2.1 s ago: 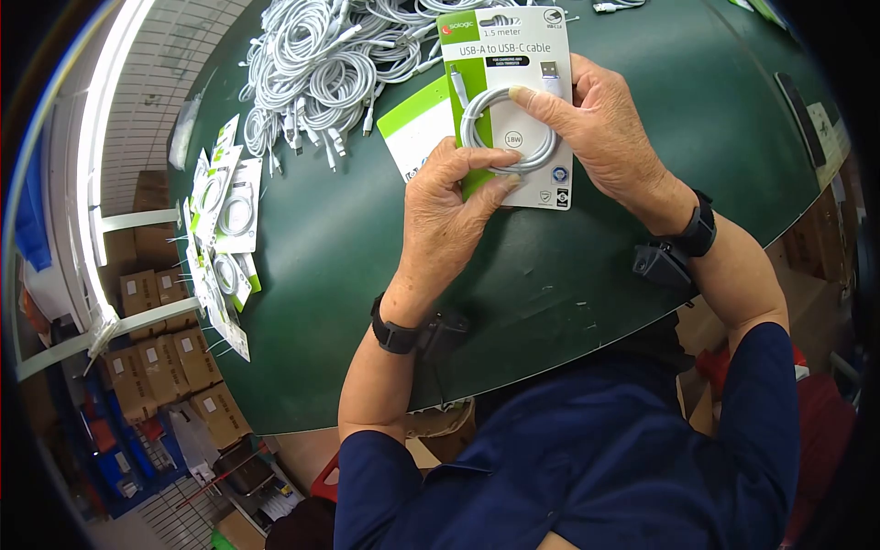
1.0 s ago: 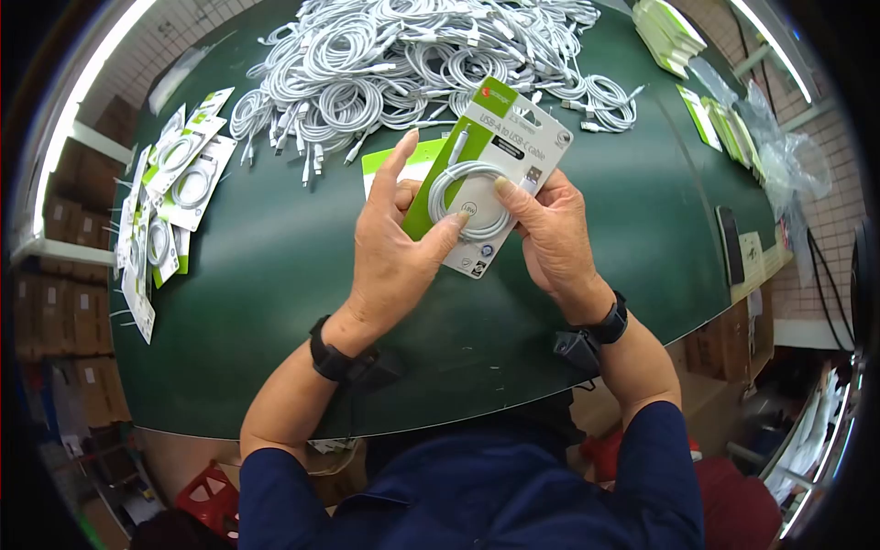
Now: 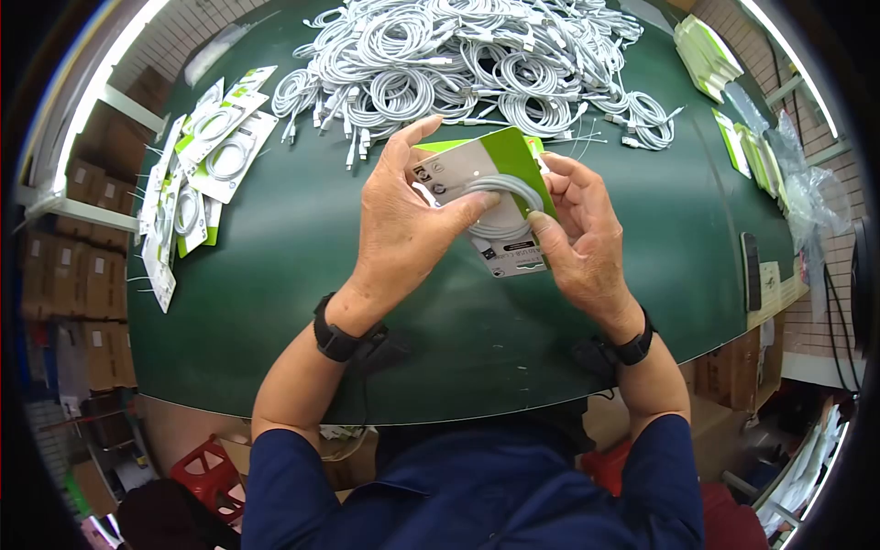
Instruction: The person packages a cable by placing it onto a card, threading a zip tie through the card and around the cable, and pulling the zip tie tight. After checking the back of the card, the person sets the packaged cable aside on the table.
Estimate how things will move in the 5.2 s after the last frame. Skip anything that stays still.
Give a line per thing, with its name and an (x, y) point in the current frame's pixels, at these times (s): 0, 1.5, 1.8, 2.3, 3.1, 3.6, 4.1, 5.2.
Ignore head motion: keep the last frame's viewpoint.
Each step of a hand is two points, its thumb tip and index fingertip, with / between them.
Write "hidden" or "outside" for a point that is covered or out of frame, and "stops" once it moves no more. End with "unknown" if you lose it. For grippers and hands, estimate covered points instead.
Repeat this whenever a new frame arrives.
green and white packaging card: (488, 201) (499, 209) (505, 210) (515, 222) (533, 250) (505, 197) (495, 198) (474, 191)
coiled white USB cable: (498, 208) (505, 224) (510, 229) (519, 237) (545, 265) hidden hidden hidden
white zip tie: (587, 139) (587, 139) (587, 139) (587, 139) (596, 164) (609, 184) (590, 204) (568, 239)
left hand: (492, 202)/(444, 128) (498, 218)/(489, 183) (507, 222)/(496, 188) (514, 233)/(504, 205) (527, 257)/(534, 240) (499, 231)/(504, 193) (499, 229)/(502, 202) (497, 235)/(475, 212)
right hand: (532, 216)/(546, 154) (592, 173)/(599, 171) (595, 181)/(598, 172) (590, 180)/(600, 181) (604, 179)/(603, 173) (597, 164)/(600, 158) (571, 189)/(558, 171) (547, 253)/(559, 241)

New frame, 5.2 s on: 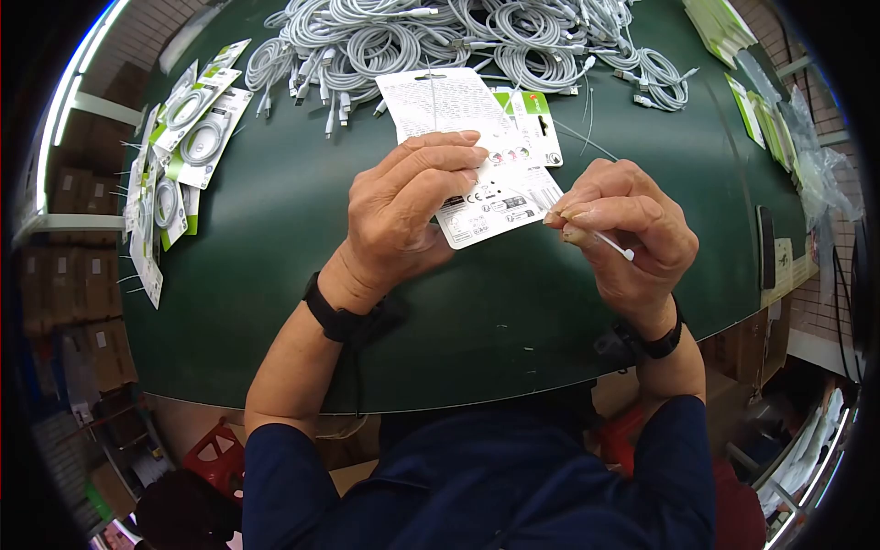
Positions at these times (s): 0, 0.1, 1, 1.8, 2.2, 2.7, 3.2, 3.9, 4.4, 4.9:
green and white packaging card: (467, 154) (468, 155) (468, 165) (517, 212) (510, 228) (526, 216) (505, 206) (504, 210) (521, 230) (513, 229)
coiled white USB cable: hidden hidden hidden (519, 231) (513, 230) (524, 222) (516, 205) (513, 208) (524, 230) (520, 229)
white zip tie: (600, 235) (602, 234) (567, 238) (531, 250) (517, 213) (563, 224) (539, 225) (529, 228) (541, 213) (529, 206)
left hand: (497, 206)/(469, 180) (497, 203)/(467, 182) (508, 214)/(494, 196) (494, 177)/(495, 156) (483, 160)/(494, 149) (525, 206)/(519, 151) (498, 175)/(487, 141) (498, 178)/(490, 143) (519, 203)/(515, 168) (515, 201)/(511, 168)
right hand: (558, 229)/(573, 217) (557, 232)/(574, 214) (545, 229)/(540, 222) (616, 194)/(648, 133) (528, 230)/(512, 216) (543, 208)/(551, 205) (517, 248)/(537, 253) (511, 269)/(539, 260) (544, 203)/(570, 196) (546, 200)/(536, 180)

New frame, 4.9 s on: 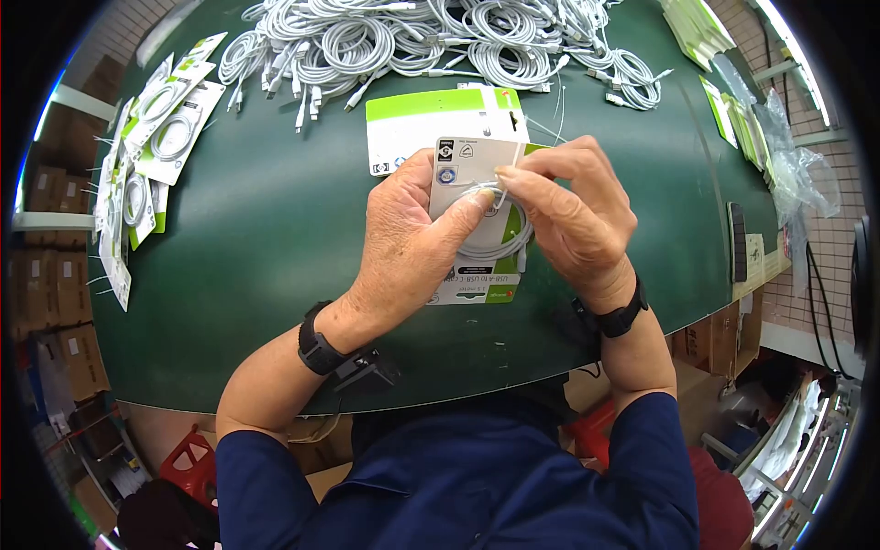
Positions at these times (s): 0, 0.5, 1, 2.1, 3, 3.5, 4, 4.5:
green and white packaging card: (484, 221) (485, 214) (485, 214) (489, 220) (514, 235) (522, 241) (521, 252) (509, 258)
coiled white USB cable: (491, 221) (485, 216) (485, 216) (485, 225) (516, 246) (523, 256) (522, 264) (511, 269)
white zip tie: (503, 194) (497, 208) (496, 210) (499, 211) (516, 232) (526, 245) (517, 186) (516, 181)
left hand: (486, 194)/(483, 161) (482, 187)/(477, 157) (482, 186)/(478, 158) (486, 204)/(478, 164) (511, 228)/(504, 178) (520, 240)/(509, 200) (521, 247)/(512, 207) (518, 249)/(502, 210)
right hand: (517, 193)/(508, 172) (518, 221)/(508, 201) (512, 213)/(504, 198) (509, 200)/(509, 185) (529, 164)/(514, 177) (536, 197)/(522, 199) (514, 163)/(527, 172) (519, 156)/(539, 161)

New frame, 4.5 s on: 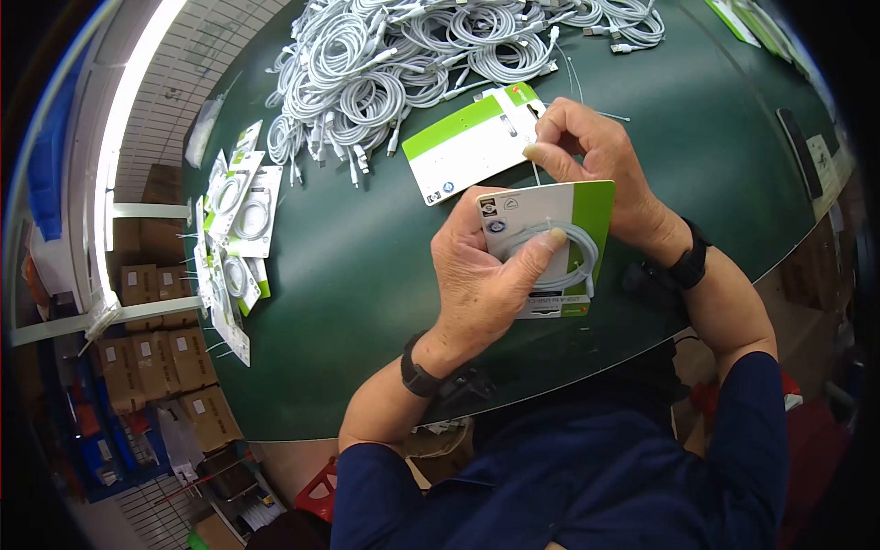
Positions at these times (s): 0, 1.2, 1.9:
green and white packaging card: (549, 247) (504, 213) (516, 204)
coiled white USB cable: (553, 257) (505, 207) (521, 198)
white zip tie: (536, 173) (498, 177) (504, 168)
left hand: (553, 237)/(529, 206) (490, 170)/(467, 147) (497, 186)/(482, 153)
right hand: (528, 150)/(551, 147) (504, 176)/(507, 169) (525, 153)/(509, 162)

